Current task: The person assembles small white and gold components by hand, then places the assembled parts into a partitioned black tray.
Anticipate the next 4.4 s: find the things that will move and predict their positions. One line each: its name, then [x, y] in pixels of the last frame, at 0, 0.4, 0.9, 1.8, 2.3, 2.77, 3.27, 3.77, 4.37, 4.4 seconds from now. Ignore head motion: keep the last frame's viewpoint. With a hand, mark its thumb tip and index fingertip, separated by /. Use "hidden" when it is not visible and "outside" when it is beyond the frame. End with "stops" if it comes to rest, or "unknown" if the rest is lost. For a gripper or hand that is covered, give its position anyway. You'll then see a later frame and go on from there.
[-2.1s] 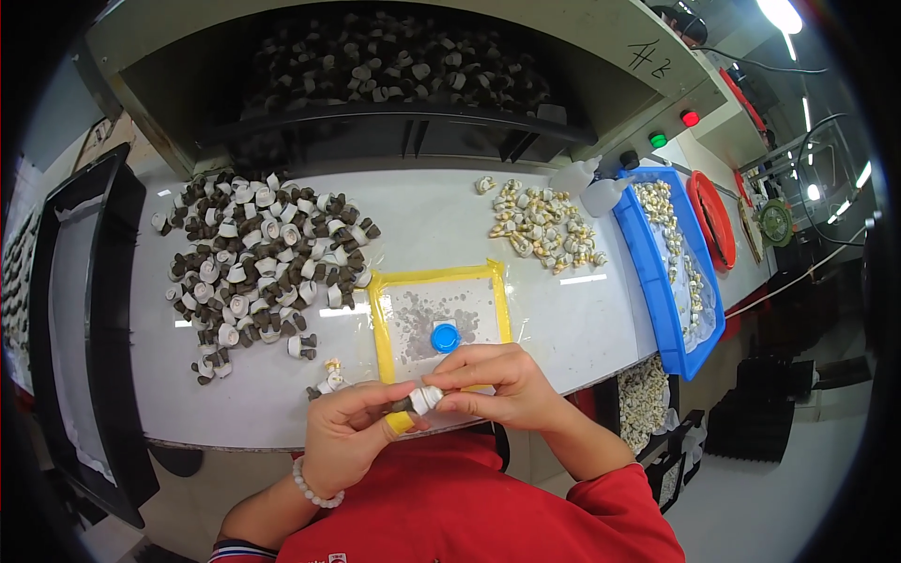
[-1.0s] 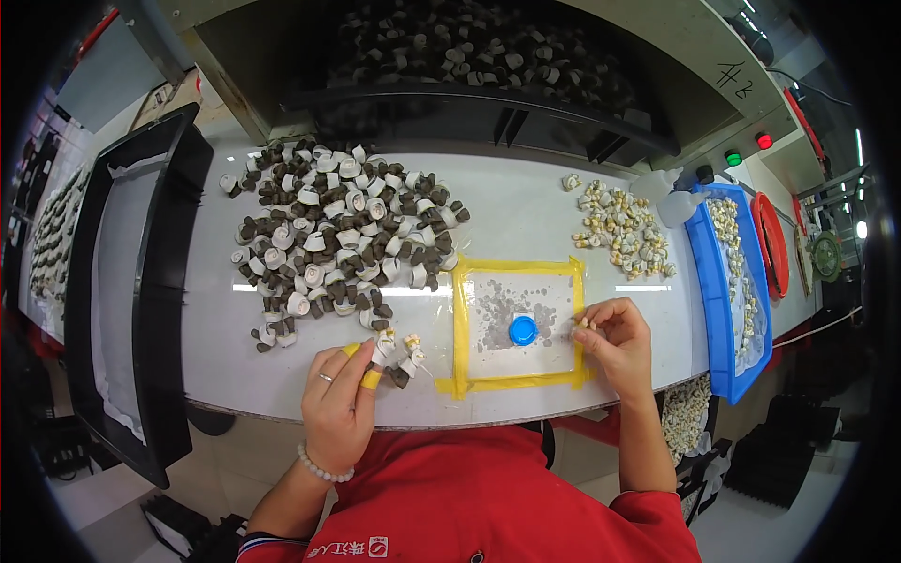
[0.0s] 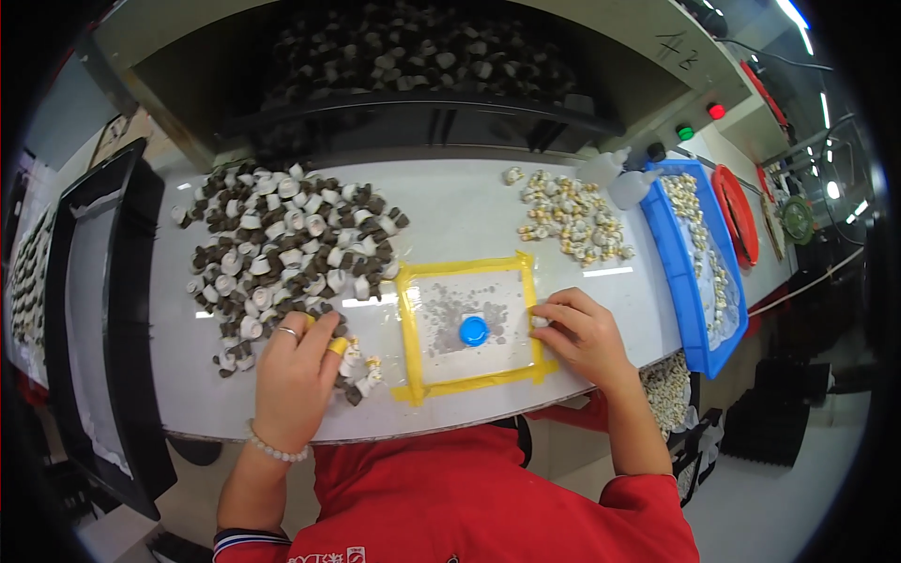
small white and gold figurine top: [539, 322] [543, 321] [492, 332] [488, 339] [480, 350] [483, 344] [487, 338] [475, 370] [423, 368] [395, 356]
white and brown figurine base: hidden hidden hidden [399, 371] [441, 379] [432, 383] [439, 382] [444, 380] [401, 375] [373, 366]
left hand: [331, 355]/[330, 322] [310, 352]/[322, 325] [317, 351]/[314, 317] [377, 374]/[395, 346] [418, 386]/[435, 357] [422, 396]/[426, 362] [428, 399]/[427, 366] [431, 396]/[435, 365] [388, 392]/[388, 362] [367, 386]/[364, 356]
right hand: [539, 334]/[537, 312] [546, 332]/[546, 311] [505, 340]/[496, 320] [496, 352]/[487, 328] [490, 361]/[479, 336] [498, 346]/[489, 326] [497, 349]/[486, 326] [485, 378]/[466, 351] [495, 338]/[482, 316] [507, 311]/[496, 289]

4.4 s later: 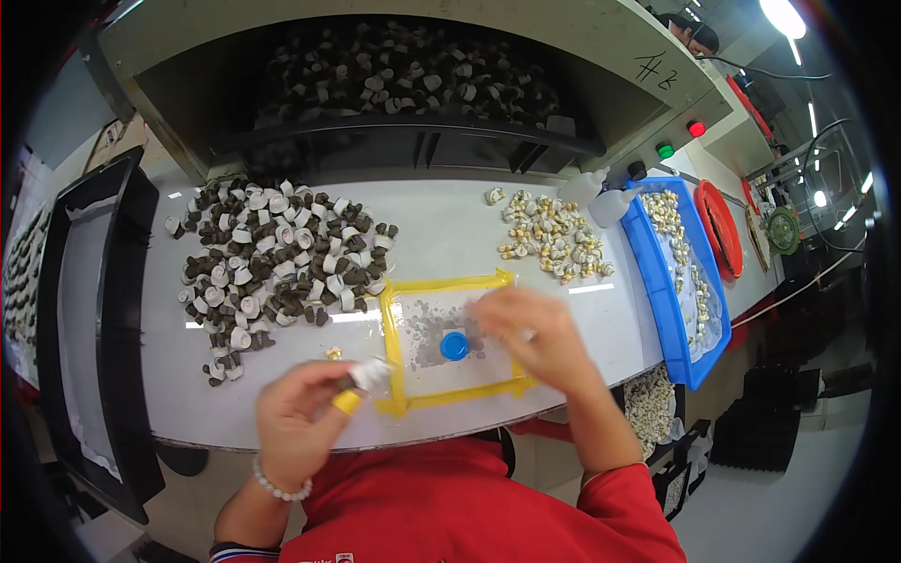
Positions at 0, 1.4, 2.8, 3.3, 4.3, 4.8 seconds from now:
small white and gold figurine top: [380, 369] [328, 353] stops
white and brown figurine base: [359, 377] [322, 374] stops
small white and gold figurine top: hidden [534, 290] [471, 349] [453, 384] [297, 333] [316, 350]
white and brown figurine base: hidden hidden [374, 391] [423, 393] [283, 349] [306, 368]
left hand: [353, 397]/[351, 368] [273, 357]/[258, 328] [369, 413]/[361, 371] [411, 414]/[415, 382] [282, 371]/[275, 346] [301, 394]/[307, 367]
right hand: [490, 327]/[479, 306] [533, 305]/[535, 281] [481, 363]/[471, 338] [463, 395]/[447, 368] [539, 260]/[538, 245] [535, 290]/[529, 269]

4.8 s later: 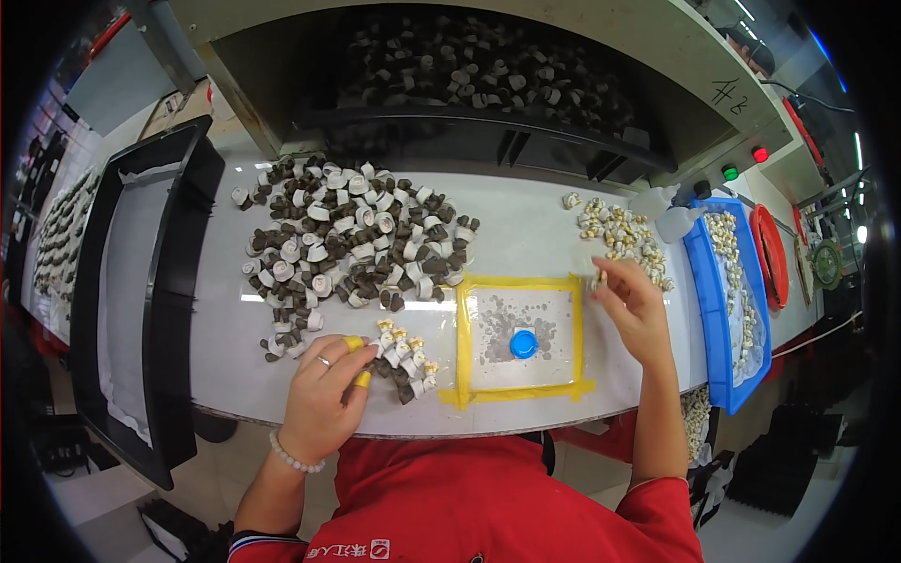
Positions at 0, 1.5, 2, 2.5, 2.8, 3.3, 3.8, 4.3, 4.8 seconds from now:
small white and gold figurine top: [600, 279] hidden [538, 348] [521, 380] [510, 390] [359, 313] [381, 318] hidden hidden
white and brown figurine base: hidden [432, 377] [472, 386] [492, 385] [492, 393] [344, 331] [371, 338] hidden hidden
left hand: [362, 377]/[373, 351] [435, 406]/[425, 362] [462, 404]/[468, 366] [477, 402]/[483, 371] [477, 406]/[485, 378] [345, 355]/[343, 331] [358, 368]/[364, 334] [417, 408]/[401, 349] [426, 402]/[405, 349]
right hand: [600, 297]/[597, 276] [536, 357]/[533, 339] [538, 362]/[537, 337] [525, 391]/[519, 363] [517, 402]/[509, 374] [526, 387]/[521, 348] [449, 400]/[435, 367] [443, 397]/[430, 369] [519, 389]/[515, 367]

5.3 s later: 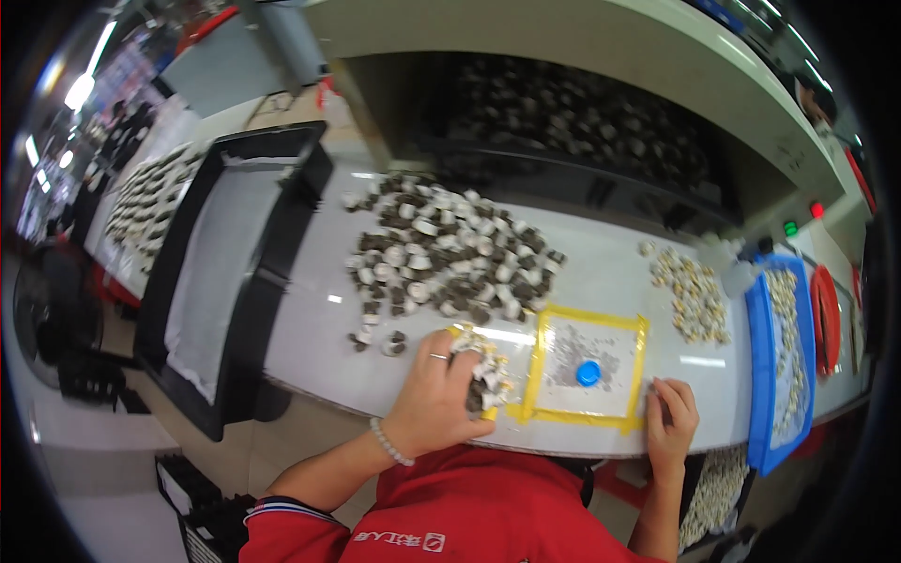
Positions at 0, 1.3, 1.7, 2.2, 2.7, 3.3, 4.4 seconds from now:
bunch of assembled figurines: [483, 370] [291, 176] [281, 179] [286, 178] [283, 178] [284, 177] [279, 170]
left hand: [483, 414]/[473, 358] [284, 179]/[264, 177] [264, 190]/[255, 174] [271, 200]/[269, 178] [273, 197]/[265, 175] [261, 191]/[255, 175] [353, 353]/[361, 329]
right hand: [655, 398]/[657, 383] [660, 391]/[658, 377] [661, 394]/[659, 379] [661, 393]/[659, 378] [660, 396]/[658, 385] [660, 397]/[659, 387] [693, 370]/[698, 355]

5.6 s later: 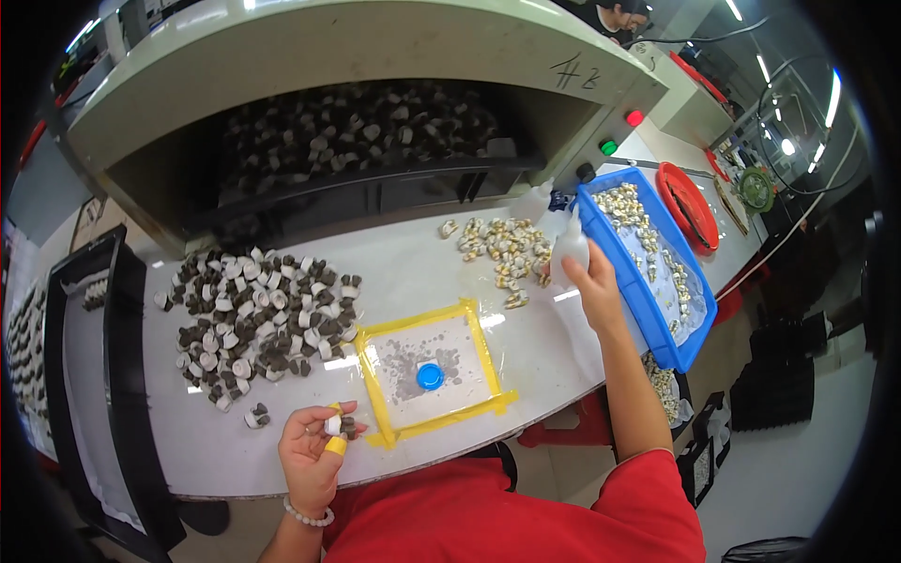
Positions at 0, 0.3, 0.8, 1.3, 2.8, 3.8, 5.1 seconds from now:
translucent glue squeeze bottle: [570, 255] [511, 366] [493, 371] hidden [576, 262] [571, 224] [571, 224]
white and brown figurine base: [339, 425] [353, 432] [362, 433] [362, 433] [330, 427] [320, 425] [332, 433]
handful of white and gold figurine tops: [527, 262] [527, 262] [527, 262] [527, 262] [527, 262] [526, 261] [518, 317]
left hand: [342, 441]/[328, 412] [351, 453]/[337, 419] [356, 460]/[344, 421] [357, 462]/[344, 421] [339, 441]/[328, 411] [331, 437]/[319, 412] [352, 443]/[334, 413]
right hand: [560, 263]/[557, 247] [508, 381]/[507, 350] [501, 386]/[505, 360] [499, 387]/[511, 360] [573, 273]/[572, 247] [531, 267]/[532, 248] [567, 331]/[567, 317]

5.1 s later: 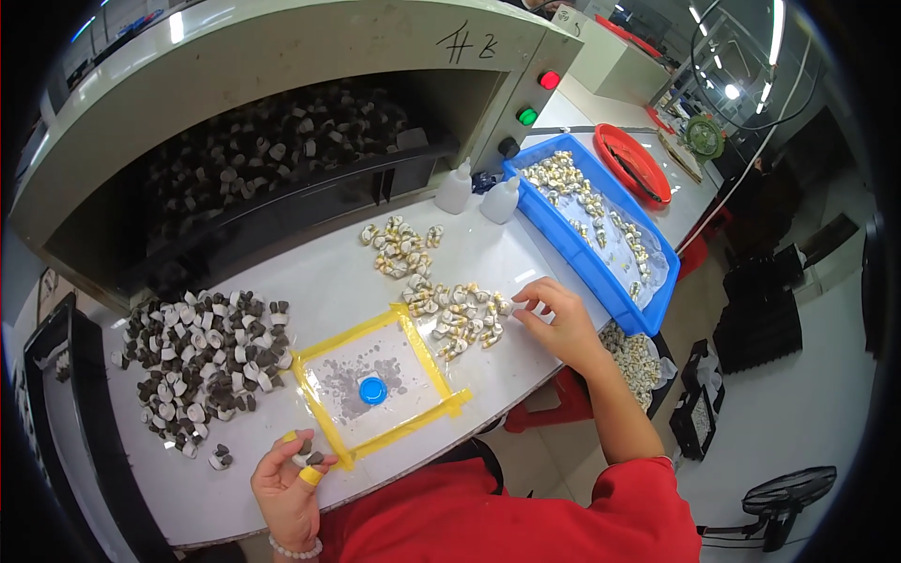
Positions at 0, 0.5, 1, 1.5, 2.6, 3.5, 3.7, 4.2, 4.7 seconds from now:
white and brown figurine base: [307, 456] [343, 447] [338, 447] [347, 445] [358, 442] [368, 442] [367, 443] [369, 447] [311, 458]
small white and gold figurine top: [507, 308] [508, 314] [466, 349] [424, 383] [384, 386] [381, 416] [372, 431] [381, 439] [311, 436]
left hand: [316, 464]/[294, 437] [356, 463]/[340, 432] [352, 461]/[338, 425] [349, 458]/[337, 423] [359, 460]/[345, 432] [361, 459]/[354, 430] [360, 459]/[352, 430] [366, 462]/[362, 441] [310, 478]/[280, 461]
right hand: [519, 314]/[516, 299] [510, 315]/[498, 283] [444, 387]/[418, 369] [436, 389]/[432, 372] [405, 389]/[381, 379] [399, 420]/[370, 402] [391, 437]/[362, 418] [395, 442]/[371, 429] [464, 337]/[472, 323]

